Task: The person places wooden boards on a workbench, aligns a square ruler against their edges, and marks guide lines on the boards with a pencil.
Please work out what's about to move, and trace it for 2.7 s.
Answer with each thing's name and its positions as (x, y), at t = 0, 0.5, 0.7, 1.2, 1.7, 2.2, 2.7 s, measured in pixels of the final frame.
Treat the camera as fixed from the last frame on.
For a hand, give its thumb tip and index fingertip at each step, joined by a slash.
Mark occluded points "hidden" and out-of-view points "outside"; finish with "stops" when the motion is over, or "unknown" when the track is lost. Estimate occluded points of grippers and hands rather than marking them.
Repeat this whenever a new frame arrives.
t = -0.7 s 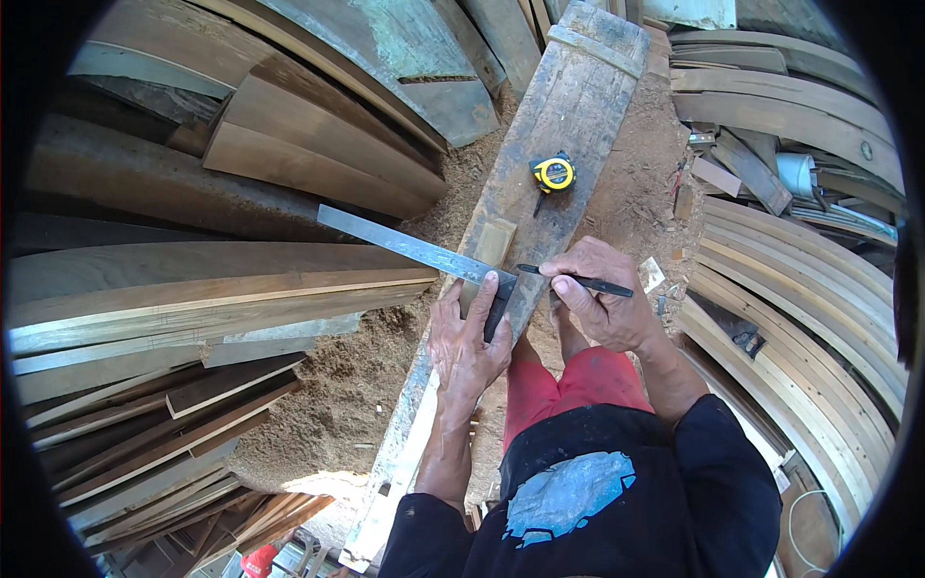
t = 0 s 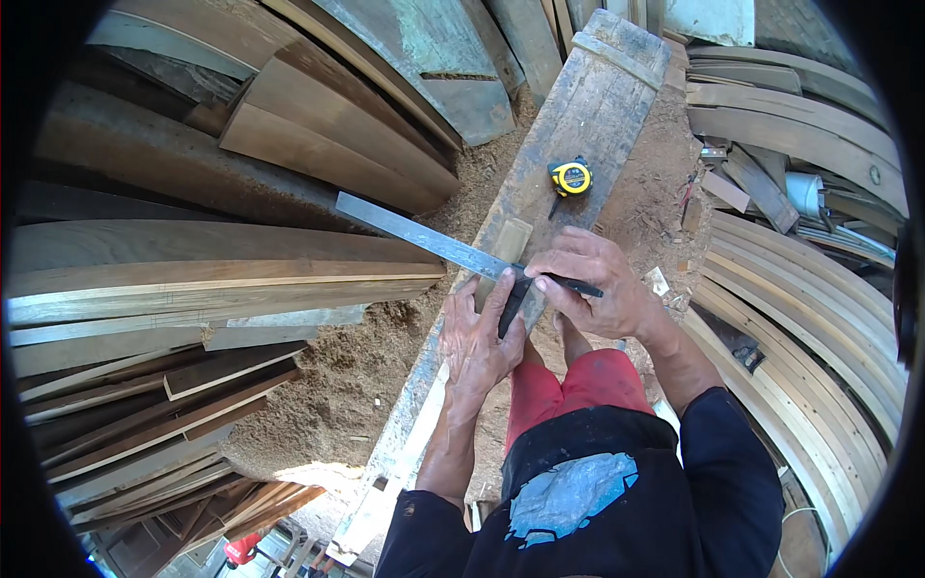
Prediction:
metal try square with black handle: (431, 240) (431, 239) (433, 239) (433, 240) (433, 252) (616, 85) (592, 83)
black pencil: (559, 280) (578, 274) (565, 263) (555, 274) (531, 286) (645, 136) (615, 168)
pale wooden board: (462, 332) (462, 332) (462, 332) (462, 332) (462, 332) (465, 336) (428, 334)
left hand: (512, 318)/(509, 271) (514, 320)/(510, 271) (512, 318)/(510, 270) (512, 320)/(510, 272) (511, 323)/(506, 282) (457, 392)/(419, 382) (414, 335)/(377, 338)
right hand: (542, 280)/(531, 268) (557, 275)/(549, 268) (547, 265)/(537, 254) (542, 277)/(538, 270) (516, 286)/(511, 295) (636, 117)/(627, 130) (607, 168)/(602, 160)

